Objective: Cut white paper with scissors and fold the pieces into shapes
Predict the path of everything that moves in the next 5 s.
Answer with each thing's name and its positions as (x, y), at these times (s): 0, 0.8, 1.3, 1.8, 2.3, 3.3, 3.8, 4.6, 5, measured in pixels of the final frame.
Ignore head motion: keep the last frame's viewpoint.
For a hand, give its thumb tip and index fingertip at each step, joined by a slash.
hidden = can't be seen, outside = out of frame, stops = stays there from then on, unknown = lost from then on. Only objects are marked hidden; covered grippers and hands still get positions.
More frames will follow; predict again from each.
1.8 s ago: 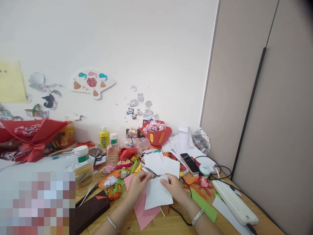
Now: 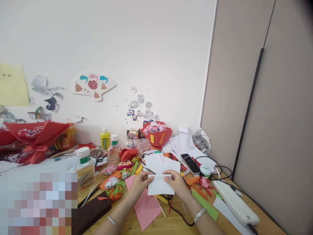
small white paper sheet: (160, 185) (161, 188) (162, 192) (162, 191) (162, 191) (162, 196) stops
left hand: (154, 176)/(154, 177) (154, 180)/(154, 182) (157, 180)/(155, 185) (156, 178)/(155, 184) (156, 180)/(155, 181) (156, 183)/(157, 185) stops
right hand: (164, 178)/(163, 175) (164, 181)/(162, 179) (162, 182)/(161, 186) (163, 182)/(161, 185) (163, 182)/(162, 185) (161, 185)/(161, 189) (161, 183)/(161, 190) (161, 185)/(162, 191) (160, 185)/(163, 192)

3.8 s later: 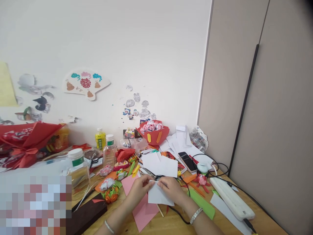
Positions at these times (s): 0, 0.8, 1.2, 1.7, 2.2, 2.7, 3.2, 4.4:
small white paper sheet: (159, 195) (159, 193) (158, 195) (156, 195) (155, 194) (154, 191) (154, 187) (156, 188)
left hand: (155, 182)/(154, 184) (154, 181)/(153, 184) (154, 181)/(153, 186) (152, 180)/(151, 186) (151, 179)/(149, 185) (150, 177)/(148, 182) (147, 175)/(146, 179) (151, 178)/(149, 182)
right hand: (158, 182)/(159, 189) (158, 184)/(159, 190) (157, 184)/(160, 191) (156, 183)/(158, 191) (157, 184)/(158, 191) (159, 181)/(157, 187) (162, 176)/(162, 183) (161, 177)/(160, 181)

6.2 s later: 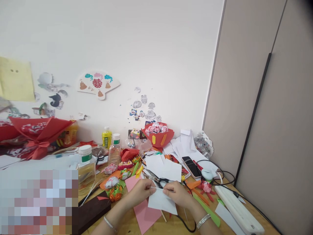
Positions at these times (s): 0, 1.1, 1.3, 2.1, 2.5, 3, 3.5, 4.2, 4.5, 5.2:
small white paper sheet: (161, 200) (162, 206) (162, 206) (157, 195) (158, 190) (161, 192) (156, 185) (156, 185) (154, 185) (157, 189)
left hand: (155, 189)/(154, 192) (156, 195)/(156, 199) (158, 194)/(157, 199) (154, 180)/(148, 186) (153, 178)/(149, 185) (155, 183)/(150, 190) (155, 181)/(151, 187) (156, 181)/(154, 183) (155, 180)/(155, 184) (161, 190)/(157, 192)
right hand: (163, 191)/(165, 199) (161, 194)/(161, 201) (161, 194)/(161, 201) (163, 183)/(161, 188) (166, 179)/(165, 184) (167, 178)/(167, 184) (168, 176)/(165, 172) (168, 177)/(163, 174) (165, 186)/(161, 174) (163, 185)/(164, 182)

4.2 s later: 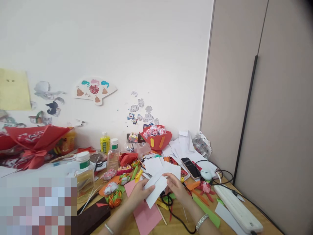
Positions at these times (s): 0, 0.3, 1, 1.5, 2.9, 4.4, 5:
left hand: (155, 184)/(154, 187) (155, 184)/(154, 188) (160, 193)/(157, 195) (161, 194)/(157, 198) (161, 192)/(156, 196) (160, 186)/(158, 196) (163, 194)/(158, 199)
right hand: (167, 179)/(162, 176) (165, 188)/(160, 176) (162, 188)/(163, 185) (162, 185)/(163, 181) (163, 181)/(165, 183) (160, 189)/(160, 183) (162, 189)/(161, 183)

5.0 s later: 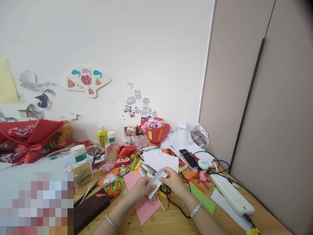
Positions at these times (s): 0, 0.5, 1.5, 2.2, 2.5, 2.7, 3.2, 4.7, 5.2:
left hand: (161, 185)/(157, 189) (160, 194)/(157, 190) (161, 187)/(159, 188) (162, 188)/(160, 189) (162, 186)/(160, 187) (163, 187)/(159, 187) (160, 180)/(158, 185) (158, 179)/(154, 188) (158, 179)/(154, 187)
right hand: (160, 179)/(159, 174) (161, 179)/(159, 174) (155, 187)/(157, 190) (161, 174)/(161, 187) unknown

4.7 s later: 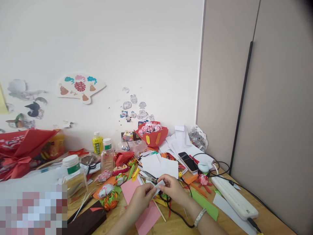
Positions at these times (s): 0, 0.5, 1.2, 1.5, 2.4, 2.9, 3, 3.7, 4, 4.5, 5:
small white paper sheet: (158, 188) (158, 188) (160, 187) (159, 183) (158, 189) (157, 188) (155, 186) (155, 178) (153, 177) (144, 171) (138, 145)
black-handled scissors: (153, 179) (153, 179) (153, 179) (153, 179) (153, 179) (153, 179) (153, 179) (153, 179) (153, 179) (157, 184) (157, 172)
left hand: (159, 187)/(155, 197) (158, 186)/(155, 196) (158, 194)/(157, 194) (156, 184)/(156, 196) (157, 185)/(154, 194) (152, 182)/(154, 192) (150, 181)/(151, 191) (152, 179)/(150, 186) (150, 178)/(148, 185) (142, 173)/(139, 179) (134, 149)/(133, 154)
right hand: (160, 186)/(158, 184) (161, 184)/(158, 182) (164, 174)/(164, 177) (163, 177)/(161, 170) (161, 183)/(160, 172) (163, 181)/(160, 174) (163, 181)/(160, 177) (163, 177)/(161, 173) unknown

